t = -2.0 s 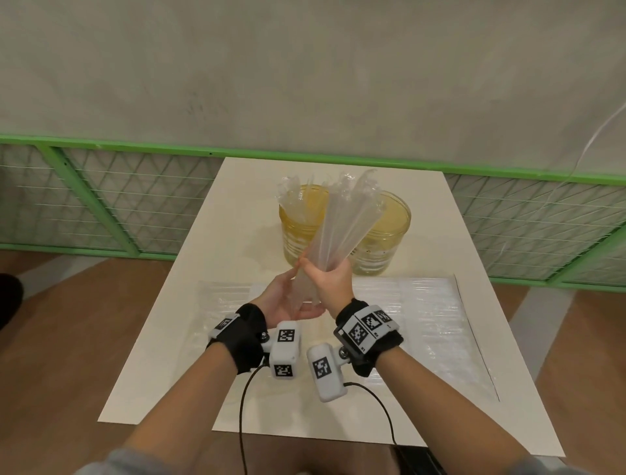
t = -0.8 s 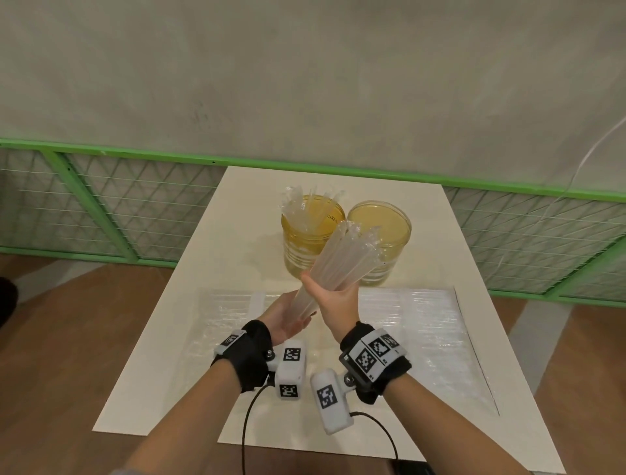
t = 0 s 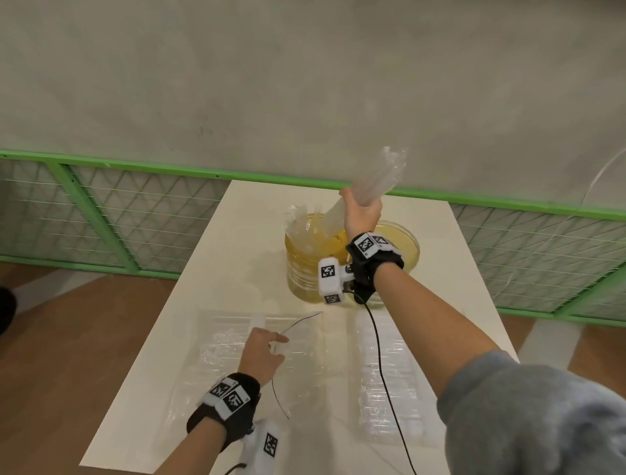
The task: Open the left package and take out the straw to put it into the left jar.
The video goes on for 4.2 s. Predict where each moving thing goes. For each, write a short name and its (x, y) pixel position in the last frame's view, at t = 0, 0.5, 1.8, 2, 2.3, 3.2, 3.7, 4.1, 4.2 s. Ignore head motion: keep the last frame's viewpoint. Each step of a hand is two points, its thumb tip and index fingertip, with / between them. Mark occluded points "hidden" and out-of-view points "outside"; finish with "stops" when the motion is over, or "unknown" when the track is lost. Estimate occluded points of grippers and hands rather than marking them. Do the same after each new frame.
bundle of clear wrapped straws: (359, 197) (323, 214) hidden hidden hidden hidden hidden hidden hidden
bundle of clear wrapped straws: hidden hidden hidden hidden hidden hidden (310, 363) (301, 349) (301, 354)
left hand: (282, 355)/(291, 343) (281, 350)/(292, 335) (281, 350)/(294, 316) (282, 360)/(301, 328) (280, 363)/(294, 329) (284, 365)/(314, 331) (284, 363)/(295, 325) stops
right hand: (344, 189)/(357, 188) (311, 226)/(330, 208) (304, 380)/(312, 395) (296, 367)/(312, 372) (299, 362)/(307, 366) (297, 345)/(296, 357) (313, 339)/(315, 343) (297, 330)/(309, 348) (301, 335)/(300, 346)

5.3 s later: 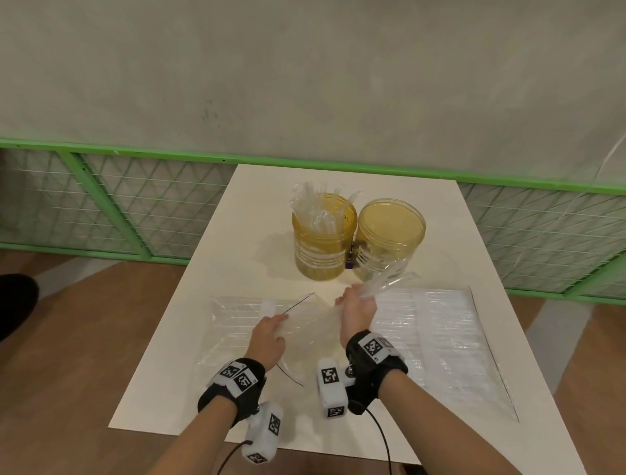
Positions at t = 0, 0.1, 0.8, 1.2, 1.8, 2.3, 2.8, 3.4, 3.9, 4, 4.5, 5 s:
bundle of clear wrapped straws: (344, 306) (353, 294) (333, 284) (371, 249) (350, 260) (362, 263) (329, 275) (338, 280) (345, 258) (373, 215) (360, 178) (335, 198)
left hand: (279, 337)/(288, 313) (289, 338)/(293, 309) (324, 339)/(306, 316) (280, 303)/(294, 295) (298, 273)/(333, 295) (303, 284)/(320, 305) (316, 287)/(334, 288) (315, 298)/(324, 305) (298, 292)/(319, 304) (294, 302)/(304, 306) (296, 319)/(284, 304) (296, 322)/(290, 309)
right hand: (346, 292)/(347, 288) (347, 283)/(350, 274) (309, 298)/(311, 294) (344, 259)/(352, 246) (318, 267)/(322, 263) (325, 269)/(326, 275) (299, 290)/(305, 289) (310, 280)/(329, 264) (325, 251)/(324, 254) (352, 210)/(351, 209) (348, 165)/(355, 164) (321, 207)/(342, 182)

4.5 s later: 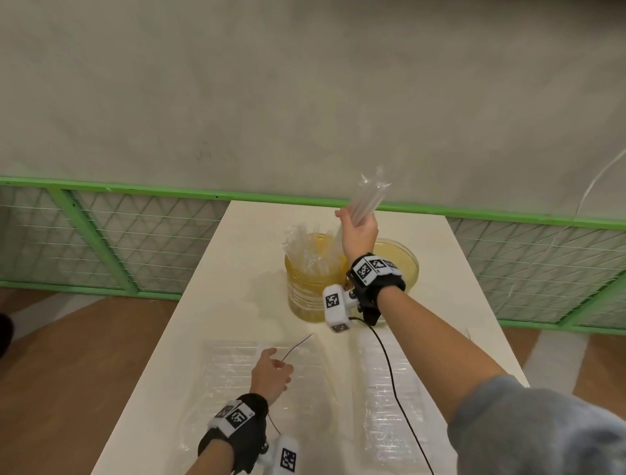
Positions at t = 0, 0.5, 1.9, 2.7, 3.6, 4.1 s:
bundle of clear wrapped straws: (352, 221) (328, 240) hidden hidden hidden hidden
left hand: (289, 368)/(277, 350) (290, 370)/(282, 356) (287, 341)/(287, 346) (273, 359)/(275, 368) (299, 402)/(293, 370) (296, 391)/(293, 370)
right hand: (341, 210)/(347, 207) (314, 250)/(335, 223) (312, 375)/(312, 391) (289, 392)/(301, 391) (310, 350)/(333, 361) (331, 346)/(325, 359)

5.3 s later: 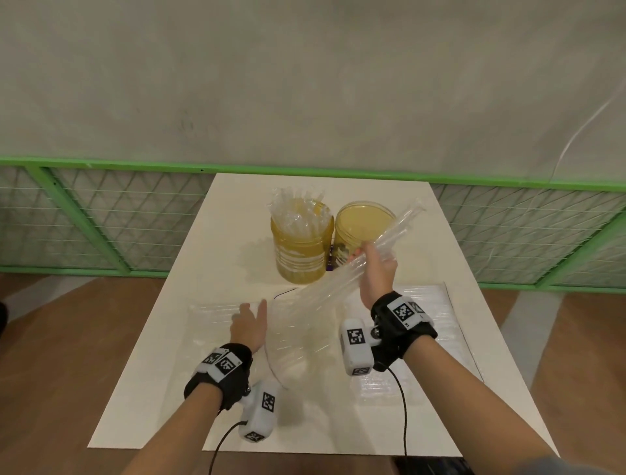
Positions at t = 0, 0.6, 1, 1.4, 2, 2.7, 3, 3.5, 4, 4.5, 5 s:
bundle of clear wrapped straws: (342, 274) (344, 260) (338, 259) (336, 258) (334, 257) (335, 257) (333, 262) (324, 260) (346, 170) (316, 194) (317, 186)
left hand: (264, 300)/(252, 305) (294, 281)/(314, 309) (295, 298)/(308, 315) (291, 293)/(311, 306) (303, 278)/(323, 292) (310, 276)/(319, 286) (313, 282)/(326, 293) (300, 288)/(313, 296) (289, 304)/(272, 301) (285, 315)/(279, 310) (284, 313)/(280, 309)
right hand: (360, 247)/(366, 245) (334, 236)/(348, 224) (324, 247)/(343, 229) (321, 250)/(330, 243) (304, 260)/(317, 250) (298, 265)/(312, 254) (308, 267)/(317, 251) (302, 257)/(313, 249) (332, 161)/(340, 155) (302, 200)/(310, 194) (301, 194)/(340, 153)

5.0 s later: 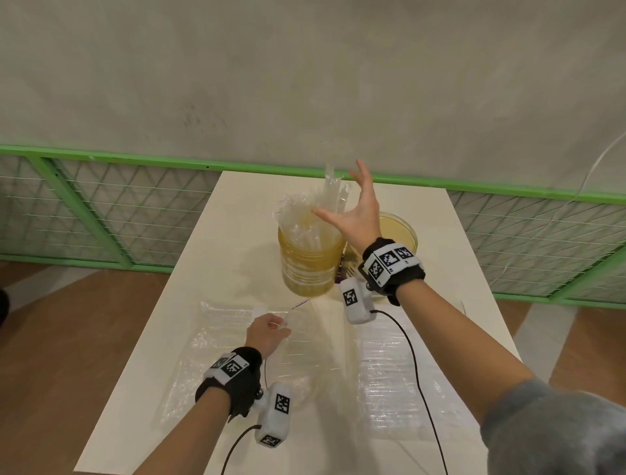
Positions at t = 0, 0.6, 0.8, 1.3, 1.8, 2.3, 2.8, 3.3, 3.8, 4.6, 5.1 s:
bundle of clear wrapped straws: hidden hidden hidden hidden hidden (296, 346) (296, 344) (301, 342) (340, 327) (358, 278) (338, 285)
left hand: (288, 330)/(285, 325) (283, 319)/(282, 321) (286, 316)/(282, 319) (281, 321)/(282, 326) (270, 328)/(270, 337) (273, 329)/(269, 338) (272, 331)/(270, 337) (272, 334)/(271, 341) (266, 336)/(264, 342) (296, 288)/(317, 305) (302, 306)/(321, 320)
right hand: (314, 207)/(358, 162) (314, 200)/(327, 177) (307, 212)/(321, 195) (300, 370)/(299, 383) (292, 364)/(297, 378) (279, 349)/(278, 356) (276, 338)/(281, 346) (290, 339)/(290, 348) (352, 302)/(350, 303) (343, 264)/(349, 262) (321, 275)/(323, 278)

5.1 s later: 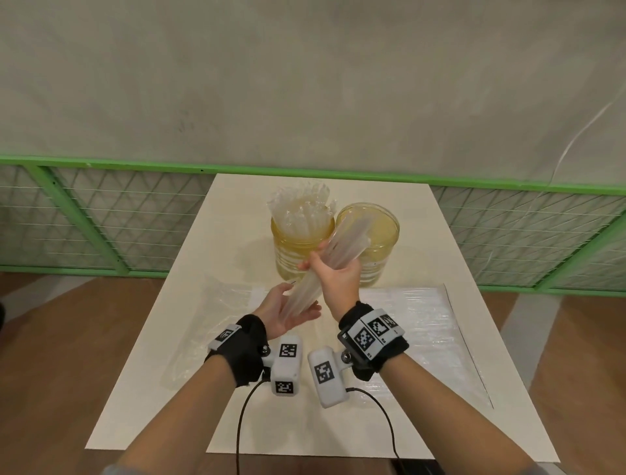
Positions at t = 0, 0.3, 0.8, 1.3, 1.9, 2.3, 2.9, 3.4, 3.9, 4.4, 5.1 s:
bundle of clear wrapped straws: (327, 264) (339, 257) (330, 261) (346, 163) (334, 165) (317, 189) (315, 188) hidden hidden hidden hidden
clear plastic zip bag: (237, 336) (237, 336) (237, 336) (229, 335) (232, 329) (253, 322) stops
left hand: (295, 287)/(313, 300) (301, 283)/(315, 291) (294, 286)/(301, 289) (278, 314)/(272, 304) (280, 313)/(281, 312) (314, 242)/(276, 203) (322, 228)/(267, 195) (318, 216)/(275, 198) (317, 219)/(279, 200) (313, 215)/(277, 192) (321, 224)/(278, 192)
right hand: (310, 253)/(311, 255) (328, 246)/(330, 247) (306, 250)/(309, 256) (335, 148)/(335, 149) (318, 157)/(317, 163) (298, 194)/(303, 198) (297, 197)/(329, 165) (303, 199)/(302, 188) (308, 194)/(306, 194) (302, 200)/(310, 188) (311, 203)/(325, 190)

